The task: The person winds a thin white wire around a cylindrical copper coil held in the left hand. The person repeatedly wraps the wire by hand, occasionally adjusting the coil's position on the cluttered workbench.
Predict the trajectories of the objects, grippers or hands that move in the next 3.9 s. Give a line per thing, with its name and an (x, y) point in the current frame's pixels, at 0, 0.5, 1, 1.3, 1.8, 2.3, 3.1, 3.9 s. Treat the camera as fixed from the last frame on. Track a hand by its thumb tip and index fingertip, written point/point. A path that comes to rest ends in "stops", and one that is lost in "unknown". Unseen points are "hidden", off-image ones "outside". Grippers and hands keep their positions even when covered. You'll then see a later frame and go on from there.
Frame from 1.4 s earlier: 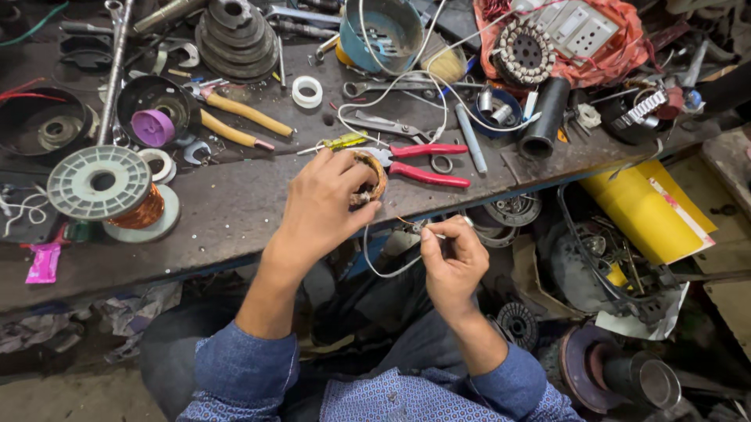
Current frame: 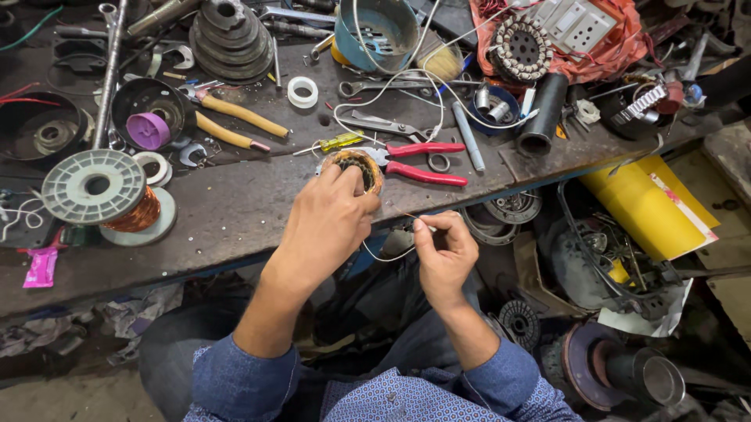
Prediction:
thin white lead wire: (381, 259) (371, 259) (370, 261) (365, 261) (359, 249) (362, 259) (366, 264) (377, 261)
left hand: (364, 219)/(371, 208) (352, 220)/(351, 210) (361, 190)/(352, 186) (363, 190)/(353, 187) (365, 190)/(355, 184) (365, 193)/(357, 186) (363, 194)/(359, 183) (372, 213)/(375, 201)
right hand: (419, 223)/(423, 223) (395, 233)/(401, 234) (395, 227)/(401, 232) (392, 218)/(398, 210) (391, 220)/(393, 216) (382, 224)/(383, 217) (385, 231)/(380, 218) (392, 229)/(392, 216)

